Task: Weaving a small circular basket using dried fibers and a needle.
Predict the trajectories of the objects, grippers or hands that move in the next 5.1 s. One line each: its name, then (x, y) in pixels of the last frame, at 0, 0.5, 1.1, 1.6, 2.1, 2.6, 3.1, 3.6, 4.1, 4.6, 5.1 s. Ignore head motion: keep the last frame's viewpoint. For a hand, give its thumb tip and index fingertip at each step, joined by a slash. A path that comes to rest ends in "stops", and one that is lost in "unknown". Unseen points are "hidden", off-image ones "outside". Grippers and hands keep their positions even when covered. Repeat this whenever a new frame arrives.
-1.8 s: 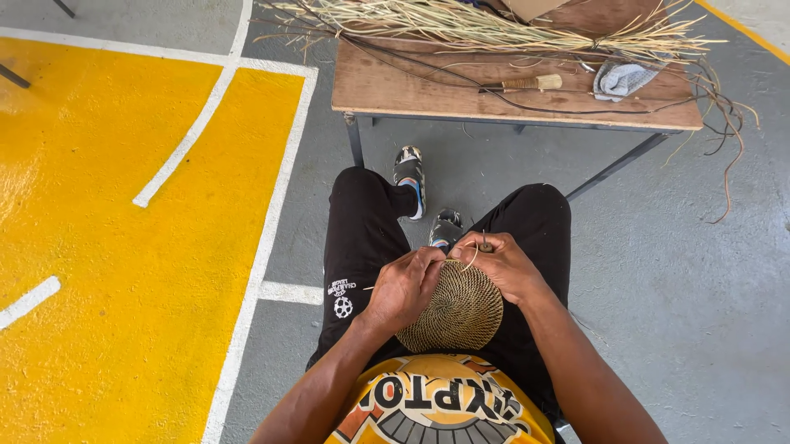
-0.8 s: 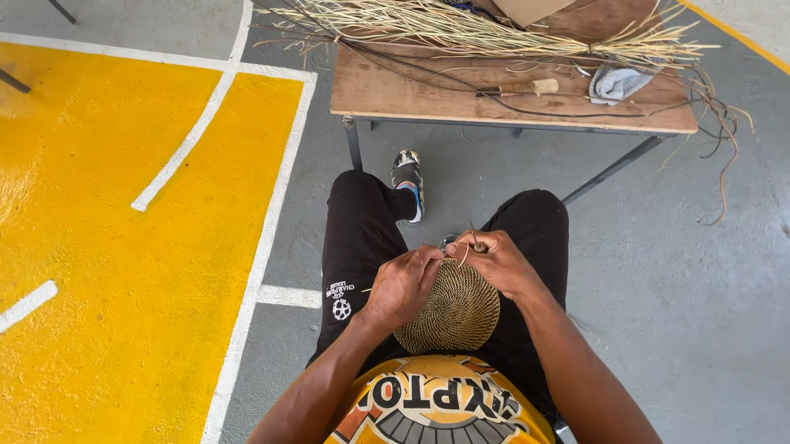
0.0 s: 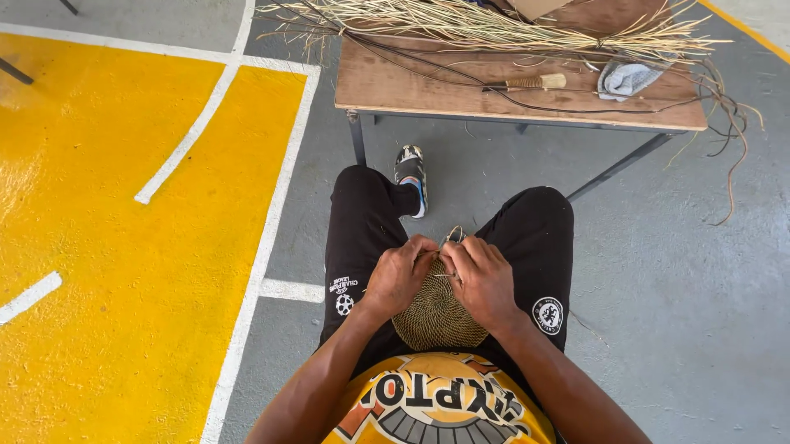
blue-handled awl needle: hidden hidden (482, 254) (485, 239) (484, 242) (482, 242) (483, 241) (480, 238) (477, 240) (479, 246) (489, 250)
right hand: (445, 262)/(447, 253) (434, 275)/(439, 257) (450, 243)/(456, 223) (457, 230)/(453, 221) (459, 232)/(455, 228) (453, 240)/(450, 234) (453, 244)/(451, 240) (455, 246)/(451, 244) (452, 248)/(450, 249) (454, 251)/(450, 249) (460, 255)/(458, 253)

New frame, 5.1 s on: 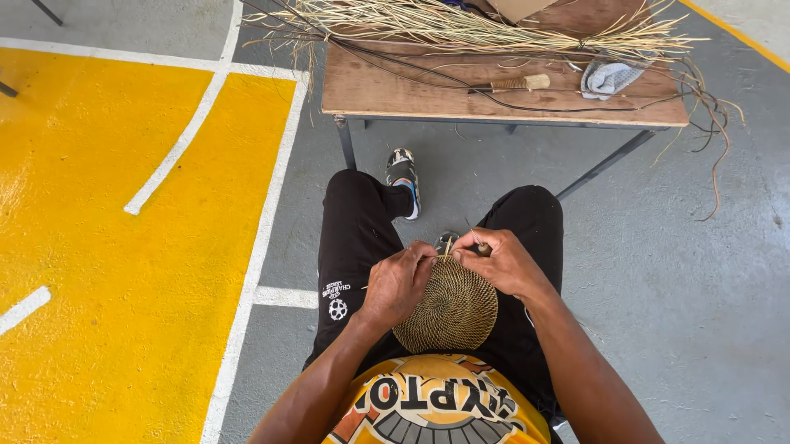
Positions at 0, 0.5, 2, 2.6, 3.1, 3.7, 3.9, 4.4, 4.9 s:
small round woven basket: (444, 305) (442, 304) (440, 301) (419, 282) (411, 234) (418, 236) (416, 238) (397, 256) (414, 267)
blue-handled awl needle: (483, 249) (468, 259) (486, 285) (484, 288) (482, 290) (477, 305) (474, 308) (511, 252) (487, 248)
left hand: (431, 259)/(428, 255) (430, 255)/(428, 251) (430, 254)/(438, 241) (436, 226)/(451, 210) (359, 189)/(345, 171) (375, 218)/(376, 207) (371, 218)/(372, 207) (376, 212)/(382, 206) (390, 216)/(396, 199)
right hand: (455, 255)/(453, 253) (444, 256)/(447, 246) (459, 269)/(454, 258) (485, 243)/(475, 243) (459, 255)/(451, 257) (452, 270)/(457, 280) (446, 275)/(445, 278) (480, 244)/(473, 235) (456, 243)/(456, 241)

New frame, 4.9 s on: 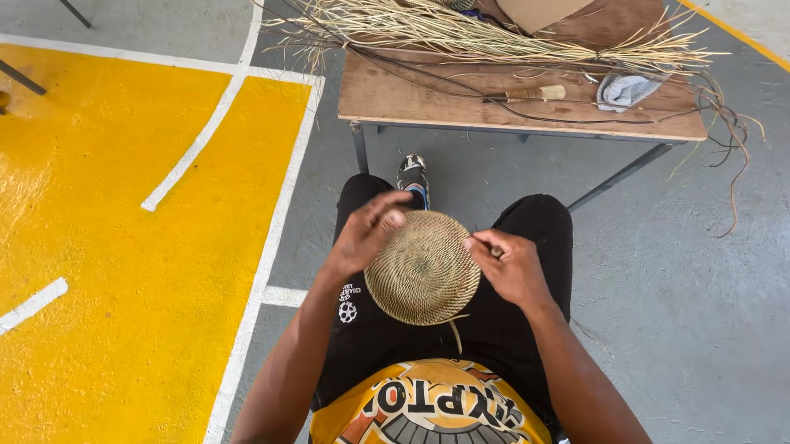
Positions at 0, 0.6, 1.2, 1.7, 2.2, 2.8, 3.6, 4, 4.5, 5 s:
small round woven basket: (422, 268) (462, 223) (446, 225) (437, 240) (405, 219) (381, 243) (384, 185) (384, 183) (387, 178) (394, 187)
blue-handled awl needle: (496, 252) (537, 244) (521, 250) (512, 247) (513, 285) (507, 279) (505, 293) (503, 294) (505, 294) (509, 290)
left hand: (401, 216)/(407, 199) (404, 232)/(411, 220) (395, 223)/(398, 212) (389, 214)/(393, 209) (380, 207)/(391, 206) (382, 222)/(429, 232) (392, 197)/(406, 194) (382, 192)/(392, 192) (368, 191)/(377, 188) (357, 190)/(363, 186)
right hand: (466, 245)/(466, 244) (510, 224)/(506, 225) (495, 237)/(490, 237) (484, 234)/(483, 240) (500, 236)/(479, 242) (481, 239)/(469, 239) (485, 248)/(472, 251) (484, 249)/(470, 252) (486, 250)/(473, 253) (490, 245)/(477, 246)

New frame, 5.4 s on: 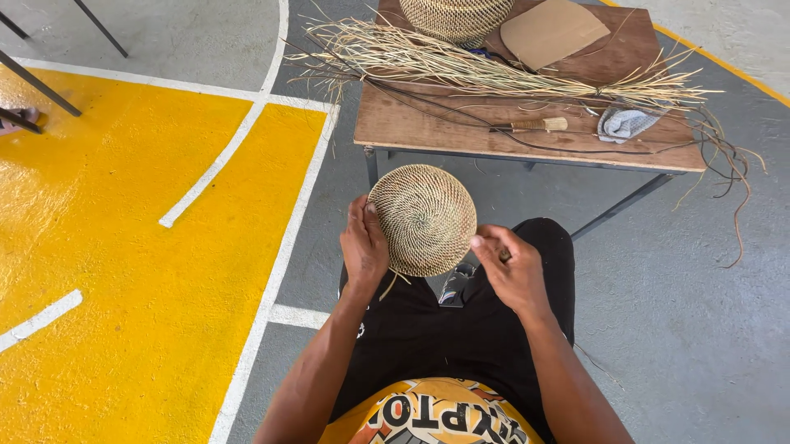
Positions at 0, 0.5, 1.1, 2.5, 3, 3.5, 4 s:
small round woven basket: (421, 220) (442, 229) (458, 248) (415, 284) (410, 273) (417, 236) (404, 234)
blue-handled awl needle: (504, 255) (512, 255) (526, 286) hidden (700, 8) hidden hidden
brown cardboard template: (552, 32) (552, 32) (552, 32) (552, 32) outside (527, 80) (433, 210)
left hand: (368, 206)/(369, 196) (387, 211)/(387, 202) (419, 288)/(413, 250) (371, 262)/(379, 263) (371, 248)/(379, 250) (380, 226)/(388, 215) (384, 219)/(390, 205)
right hand: (475, 239)/(476, 232) (485, 243)/(484, 254) (503, 248)/(501, 258) (561, 46)/(616, 20) outside unknown

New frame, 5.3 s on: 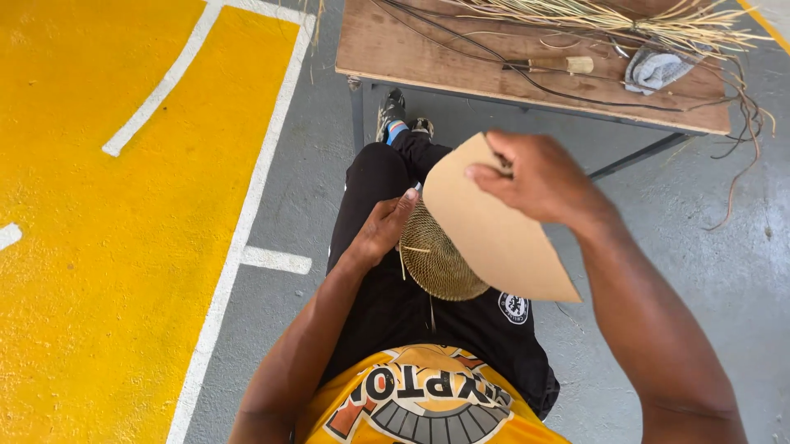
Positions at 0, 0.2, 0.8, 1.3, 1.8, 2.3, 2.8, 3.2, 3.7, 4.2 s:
small round woven basket: (438, 255) (437, 262) (432, 260) (434, 266) (448, 242) (433, 236) (426, 273) (441, 231) (440, 215) (412, 206)
blue-handled awl needle: hidden hidden hidden hidden (699, 73) (632, 99) (475, 228) (494, 286) hidden hidden
brown cardboard template: (494, 226) (487, 241) (477, 245) (483, 248) outside outside stops
left hand: (413, 193)/(427, 206) (414, 192)/(430, 209) (411, 188)/(421, 225) (416, 193)/(418, 222) (419, 206)/(428, 200) (398, 201)/(409, 196) (444, 212)/(447, 210) (425, 203)/(406, 190) (416, 219)/(410, 219) (406, 236)/(400, 227)
right hand: (470, 170)/(506, 172) (455, 191)/(488, 185) (448, 189)/(478, 189) (458, 186)/(483, 184) outside/(758, 3) (643, 20)/(622, 48) (453, 232)/(456, 217) (473, 246)/(475, 244) (515, 178)/(507, 169) (551, 76)/(558, 51)

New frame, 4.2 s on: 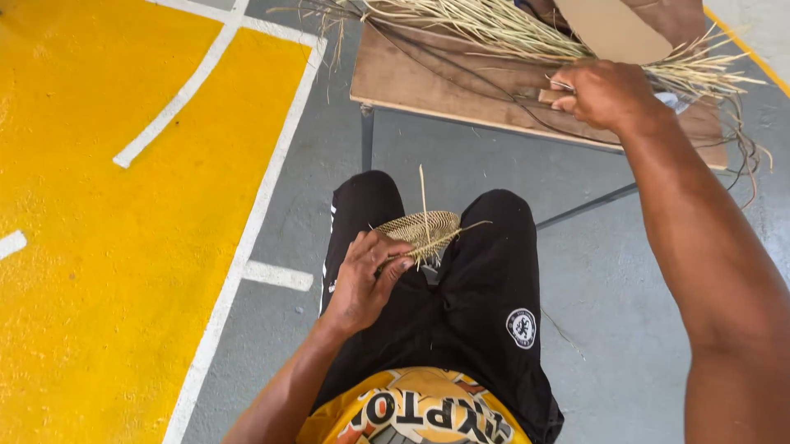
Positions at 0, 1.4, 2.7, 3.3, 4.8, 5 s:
small round woven basket: (416, 236) (418, 261) (420, 254) (426, 256) (436, 251) (434, 251)
blue-handled awl needle: hidden (489, 338) (508, 341) (527, 338) hidden hidden
wooden-handled knife: (551, 96) (466, 330) (480, 335) (499, 331) (534, 339) (537, 339)
left hand: (409, 264)/(404, 255) (431, 316)/(434, 301) (437, 324)/(441, 310) (438, 327)/(445, 312) (444, 328)/(454, 315) (442, 330)/(452, 317)
right hand: (553, 112)/(559, 88) (449, 333)/(479, 277) (462, 338)/(488, 281) (476, 331)/(495, 285) (502, 336)/(506, 289) (506, 337)/(507, 292)

